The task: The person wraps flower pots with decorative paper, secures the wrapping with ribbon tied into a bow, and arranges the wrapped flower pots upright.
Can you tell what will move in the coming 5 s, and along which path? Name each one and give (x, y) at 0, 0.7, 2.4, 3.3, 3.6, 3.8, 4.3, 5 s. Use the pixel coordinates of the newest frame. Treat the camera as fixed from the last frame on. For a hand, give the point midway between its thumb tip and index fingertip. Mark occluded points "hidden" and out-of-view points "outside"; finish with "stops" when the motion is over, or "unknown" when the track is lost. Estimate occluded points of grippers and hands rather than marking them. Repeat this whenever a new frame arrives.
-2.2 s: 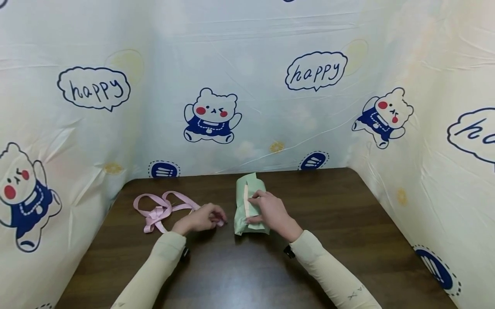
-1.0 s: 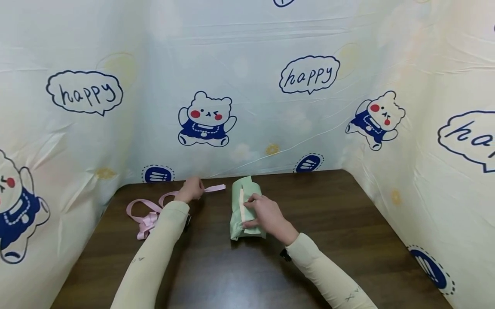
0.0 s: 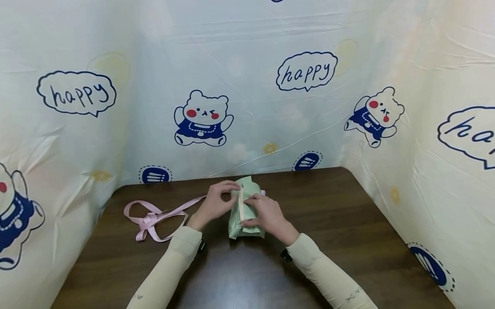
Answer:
pink satin ribbon: (155, 220) (155, 220) (195, 202) (228, 197) (246, 195) (261, 193) stops
left hand: (232, 193) (240, 217) (240, 216) (240, 218) (240, 218) (239, 216) (238, 215) (235, 219)
right hand: (234, 215) (235, 214) (304, 188) unknown

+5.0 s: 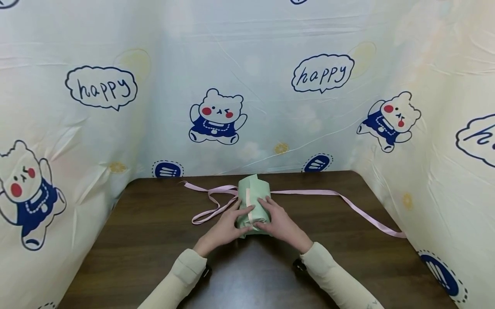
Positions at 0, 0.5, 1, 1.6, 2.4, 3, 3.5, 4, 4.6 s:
flower pot wrapped in green paper: (254, 204) (257, 203) (258, 182) (254, 187) (253, 213) (252, 207) stops
pink satin ribbon: (278, 192) (278, 192) (278, 192) (278, 192) (278, 192) (278, 192) (278, 192) (274, 205) (278, 206)
left hand: (246, 216) (249, 215) (249, 194) (246, 194) (245, 223) (243, 218) (241, 217) (225, 210) (204, 195)
right hand: (248, 211) (250, 210) (251, 190) (246, 191) (247, 219) (244, 214) stops

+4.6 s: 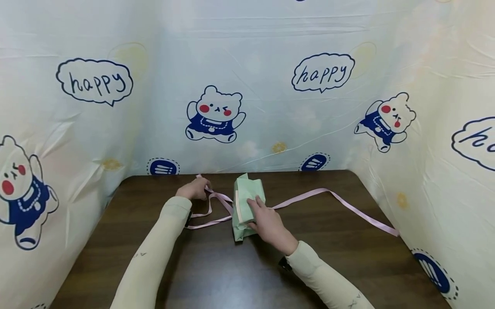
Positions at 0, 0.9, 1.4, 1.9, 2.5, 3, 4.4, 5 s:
pink satin ribbon: (278, 206) (226, 209) (226, 209) (226, 212) (228, 210) (281, 207) (271, 199) (257, 184)
left hand: (201, 194) (154, 163) (104, 142) (170, 158) (238, 174) (275, 175) (247, 210) (247, 213)
right hand: (240, 213) (239, 213) (239, 213) (240, 212) (240, 212) (240, 212) (244, 211) (258, 188)

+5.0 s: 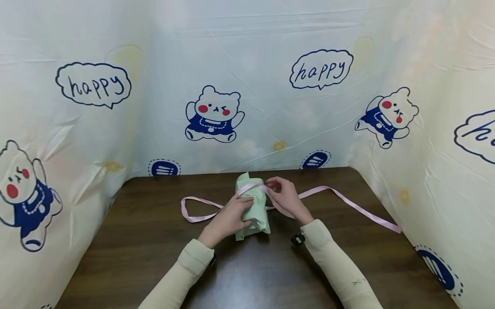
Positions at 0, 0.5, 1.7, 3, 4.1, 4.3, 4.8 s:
pink satin ribbon: (257, 183) (256, 194) (269, 202) (269, 205) (266, 204) (266, 204) (261, 200)
right hand: (258, 187) (263, 196) (339, 227) (334, 195) (259, 170) (246, 171) (214, 168)

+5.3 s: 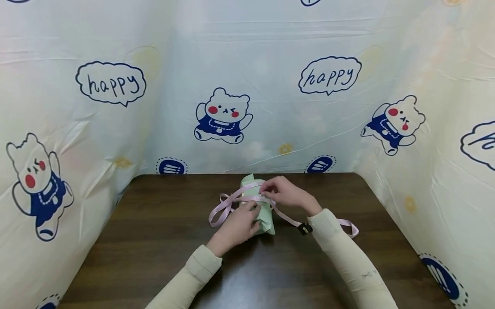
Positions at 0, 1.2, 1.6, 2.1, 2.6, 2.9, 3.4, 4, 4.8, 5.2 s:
left hand: (253, 215) (242, 209) (224, 197) (212, 210) (191, 200) (168, 185) (131, 188) (178, 193) (252, 209) (252, 210)
right hand: (253, 196) (249, 219) (250, 218) (250, 217) (250, 217) (250, 217) (250, 216) (250, 216) (251, 216) (263, 206)

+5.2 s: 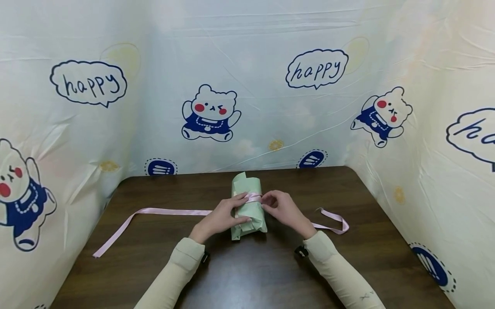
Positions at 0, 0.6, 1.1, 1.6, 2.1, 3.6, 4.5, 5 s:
pink satin ribbon: (253, 197) (253, 198) (251, 198) (245, 199) stops
left hand: (243, 209) (240, 210) (236, 210) (232, 209) stops
right hand: (254, 204) (260, 203) (264, 204) (244, 204) (250, 195) (245, 197) stops

